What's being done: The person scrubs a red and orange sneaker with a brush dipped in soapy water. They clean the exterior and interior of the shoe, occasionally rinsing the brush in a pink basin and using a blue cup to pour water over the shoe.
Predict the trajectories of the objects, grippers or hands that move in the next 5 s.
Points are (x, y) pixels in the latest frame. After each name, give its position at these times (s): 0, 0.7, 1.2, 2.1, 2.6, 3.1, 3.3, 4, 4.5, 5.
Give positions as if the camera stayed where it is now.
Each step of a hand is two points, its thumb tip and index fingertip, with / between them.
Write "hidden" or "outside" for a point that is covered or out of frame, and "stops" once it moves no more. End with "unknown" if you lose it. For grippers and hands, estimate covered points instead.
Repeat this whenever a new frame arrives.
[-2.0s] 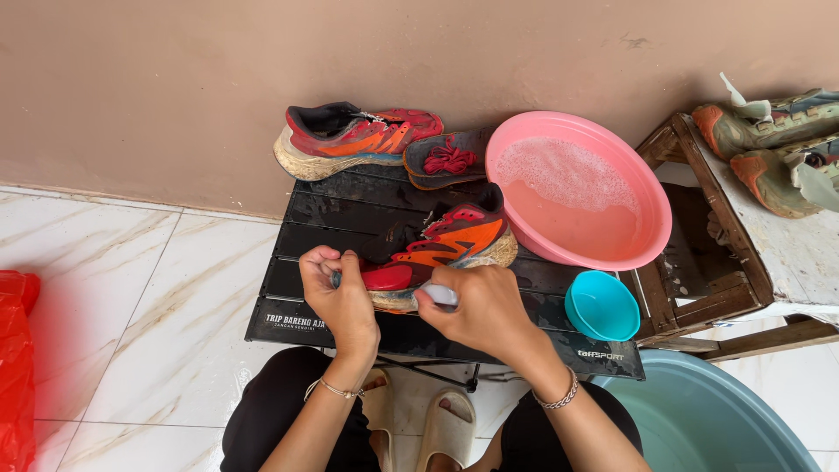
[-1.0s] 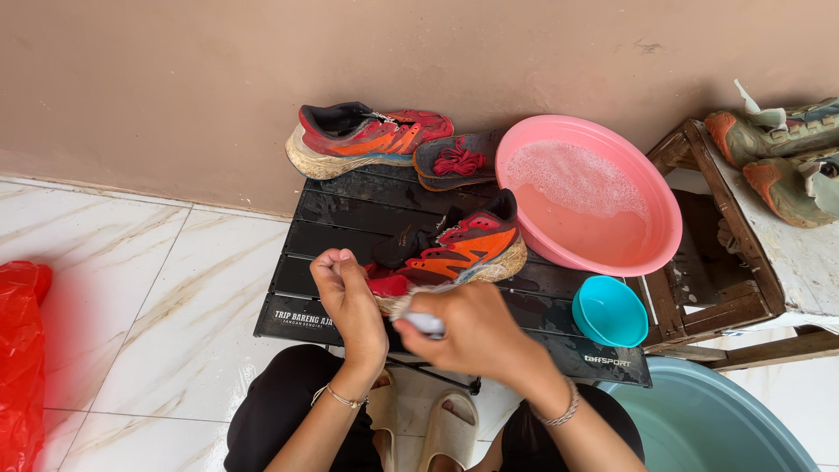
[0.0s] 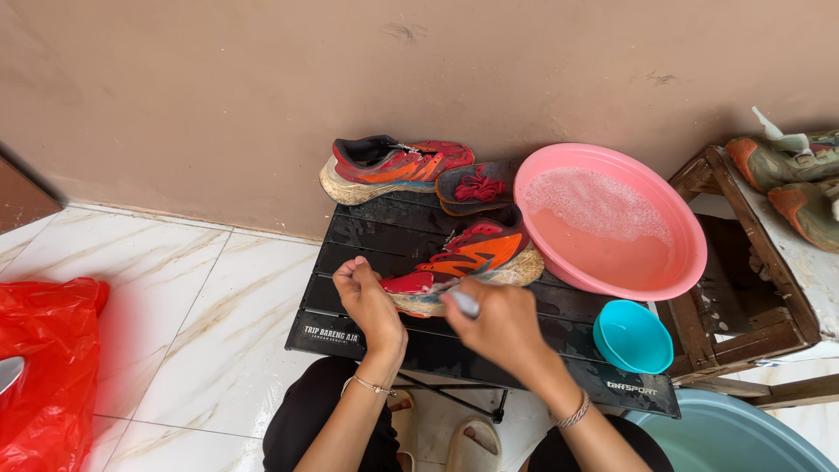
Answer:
white scrub brush: (461, 303) (493, 277) (472, 299) (464, 307) (471, 286) (500, 255) (465, 295) (494, 279) (486, 282) (482, 275)
left hand: (358, 259)/(358, 268) (359, 261)/(358, 268) (356, 263)/(357, 270) (355, 264)/(355, 268) (361, 260)/(361, 265) (371, 263)/(370, 266) (369, 262)/(369, 265) (355, 262)/(356, 265) (348, 260)/(348, 263) (428, 330)/(439, 261)
right hand: (444, 303)/(464, 307) (478, 275)/(493, 282) (451, 298)/(467, 308) (449, 307)/(463, 313) (454, 287)/(465, 293) (484, 253)/(498, 259) (439, 295)/(452, 299) (481, 283)/(493, 285) (470, 284)/(486, 288) (466, 272)/(484, 282)

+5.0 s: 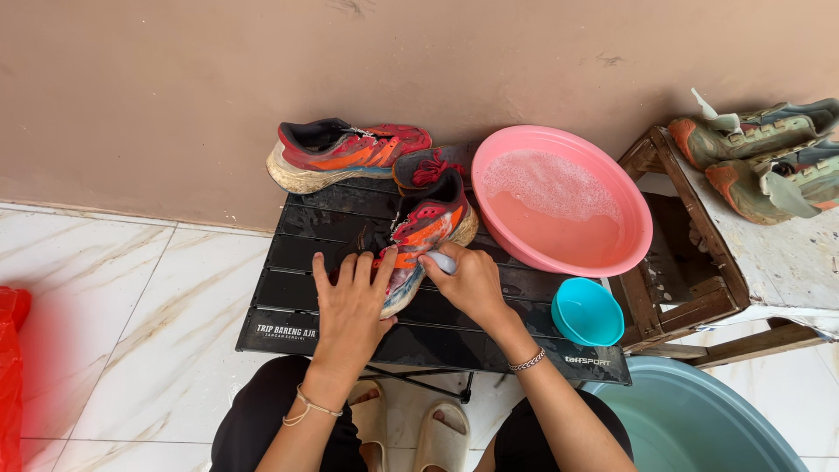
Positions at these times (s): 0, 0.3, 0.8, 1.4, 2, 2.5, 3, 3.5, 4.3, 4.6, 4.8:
red and orange sneaker: (419, 239) (412, 238) (420, 253) (420, 252) (406, 245) (390, 252) (389, 256) (385, 256) stops
white scrub brush: (439, 262) (422, 284) (438, 278) (441, 278) (430, 276) (426, 293) (449, 273) (465, 249) (452, 261) (439, 273) (469, 252)
left hand: (387, 322)/(393, 251) (373, 305)/(389, 255) (365, 309)/(393, 268) (370, 304)/(398, 263) (410, 288)/(409, 251) (387, 298)/(393, 267) (387, 301)/(395, 273) (390, 300)/(399, 270) (382, 298)/(391, 273) stops
right hand: (423, 260)/(441, 269) (411, 298)/(423, 300) (427, 288)/(443, 287) (431, 289)/(442, 278) (418, 288)/(428, 280) (420, 307)/(422, 298) (436, 282)/(448, 273) (455, 257)/(466, 252) (440, 268)/(449, 263) (426, 279)/(434, 267) (457, 260)/(466, 258)

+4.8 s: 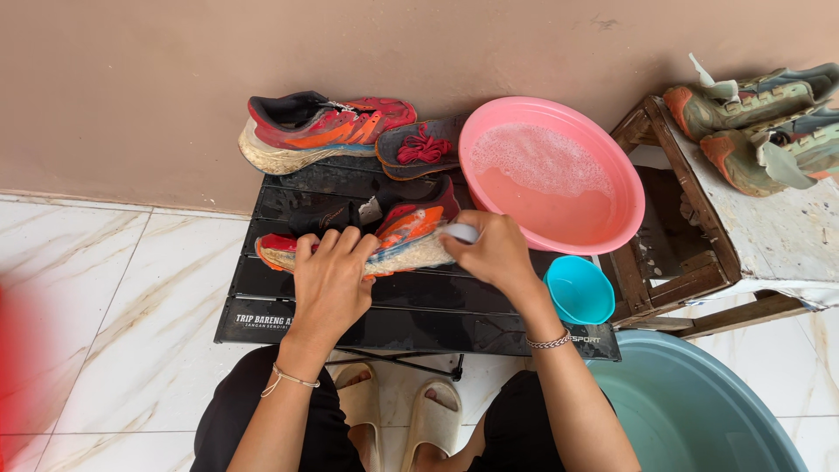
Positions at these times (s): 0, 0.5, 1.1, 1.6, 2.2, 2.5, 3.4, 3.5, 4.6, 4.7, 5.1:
red and orange sneaker: (367, 236) (365, 239) (362, 247) (362, 248) (364, 254) (366, 251) (348, 250) (346, 253) (353, 252) (349, 255) (347, 252)
white scrub brush: (458, 233) (471, 228) (455, 248) (463, 231) (427, 255) (469, 229) (408, 279) (421, 269) (469, 234) (458, 251) (472, 257)
left hand: (365, 283)/(373, 253) (400, 276)/(397, 209) (385, 280)/(390, 251) (388, 283)/(391, 253) (387, 293)/(393, 262) (388, 290)/(392, 258) (368, 285)/(371, 250) (369, 288)/(370, 254) (376, 288)/(378, 256) (373, 291)/(374, 260) (368, 289)/(365, 260)
right hand: (445, 242)/(455, 240) (455, 230)/(464, 234) (440, 256)/(453, 252) (450, 233)/(467, 235) (415, 258)/(431, 261) (450, 227)/(466, 237) (399, 288)/(417, 281) (406, 277)/(422, 271) (453, 237)/(464, 244) (442, 257)/(459, 265) (453, 255)/(471, 264)

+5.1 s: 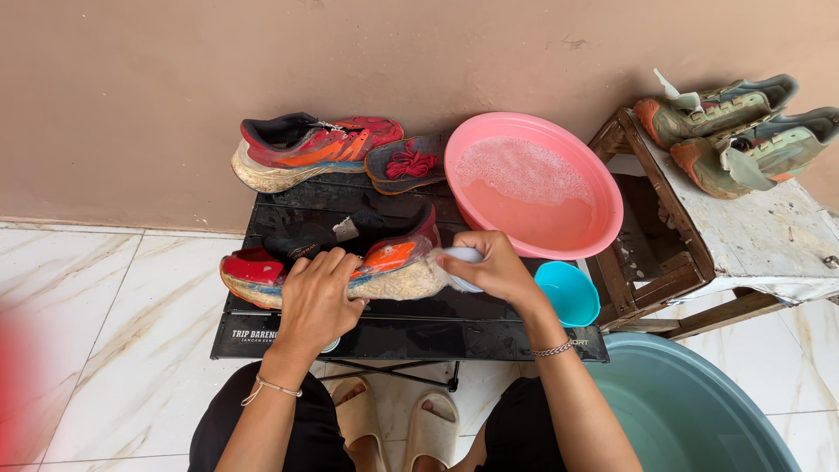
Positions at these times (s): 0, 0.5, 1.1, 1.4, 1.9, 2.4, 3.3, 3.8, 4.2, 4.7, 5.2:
white scrub brush: (458, 265) (458, 265) (448, 264) (459, 249) (439, 275) (448, 249) (437, 273) (437, 289) (444, 280) (417, 305) (425, 273)
left hand: (359, 300)/(355, 272) (356, 301)/(358, 274) (406, 287)/(415, 232) (400, 292)/(409, 245) (388, 297)/(411, 249) (388, 302)/(409, 250) (392, 298)/(405, 242) (392, 299)/(405, 239) (388, 299)/(399, 237) (379, 287)/(398, 235) (386, 295)/(398, 240)
right hand: (439, 264)/(456, 272) (443, 275)/(460, 281) (430, 267)/(447, 273) (441, 251)/(464, 262) (425, 278)/(449, 286) (433, 252)/(454, 259) (421, 277)/(441, 280) (422, 298)/(450, 301) (426, 289)/(454, 293) (406, 324)/(419, 316) (408, 283)/(425, 280)

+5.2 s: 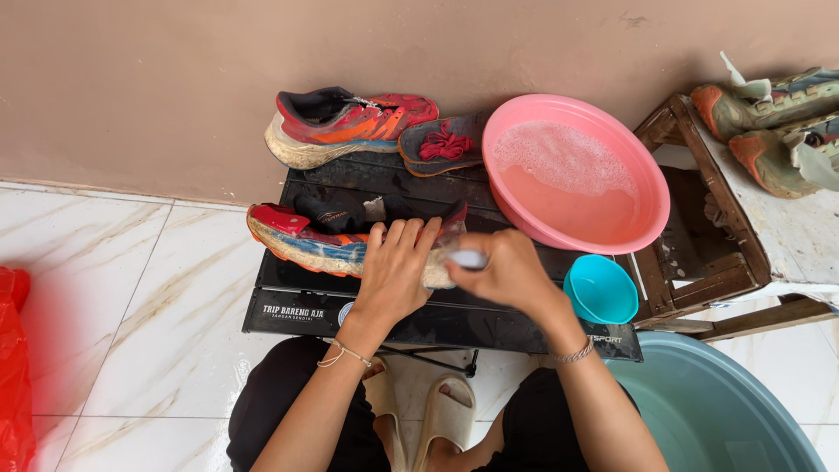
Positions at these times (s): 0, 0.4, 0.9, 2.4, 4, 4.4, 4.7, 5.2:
red and orange sneaker: (357, 241) (357, 244) (360, 246) (384, 261) hidden (133, 335) (230, 286) (349, 251)
white scrub brush: (465, 260) (497, 253) (519, 260) (490, 289) stops
small blue plastic cup: (600, 290) (600, 290) (600, 290) (605, 283) (446, 316) (478, 297) (509, 259) (484, 226)
left hand: (420, 280)/(437, 223) (422, 279)/(436, 220) (431, 283)/(437, 221) (461, 282)/(467, 245) unknown
right hand: (447, 269)/(465, 267) (478, 265)/(499, 270) (478, 258)/(499, 266) (584, 299)/(601, 285) (463, 340)/(460, 339) (476, 328)/(485, 326) (504, 298)/(516, 295) (483, 265)/(502, 258)

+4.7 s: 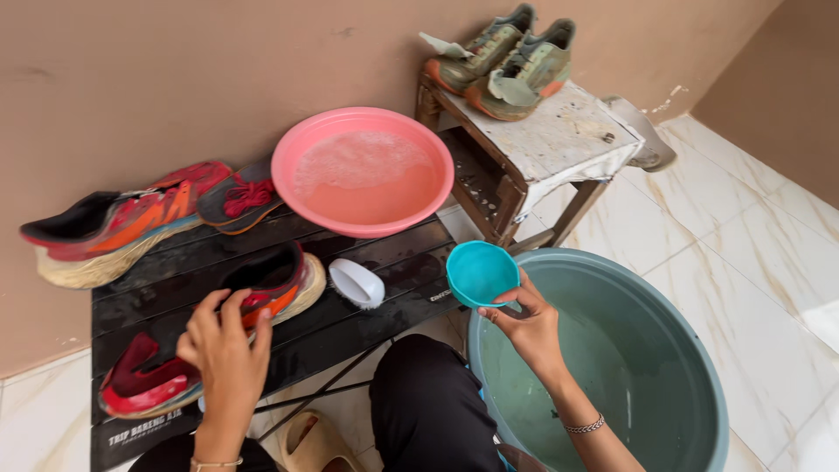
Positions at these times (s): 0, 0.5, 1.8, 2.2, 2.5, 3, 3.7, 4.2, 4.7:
red and orange sneaker: (216, 328) (331, 282) (358, 250) (358, 258) (364, 280) (360, 279) (363, 279) (377, 261) (404, 283)
small blue plastic cup: (482, 275) (455, 246) (437, 224) (432, 227) (432, 234) (448, 231) (449, 219) (529, 272) (543, 283)
left hand: (264, 317)/(245, 297) (372, 283)/(375, 251) (381, 278)/(368, 226) (376, 296)/(364, 248) (381, 321)/(373, 264) (368, 296)/(380, 265) (394, 295)/(383, 274) (384, 253)/(367, 260) (366, 253)/(379, 260)
right hand: (482, 312)/(493, 308) (459, 283)/(476, 275) (444, 255)/(459, 244) (437, 262)/(452, 251) (440, 270)/(458, 258) (457, 265)/(469, 258) (462, 260)/(465, 259) (532, 299)/(553, 298) (545, 308)/(563, 309)

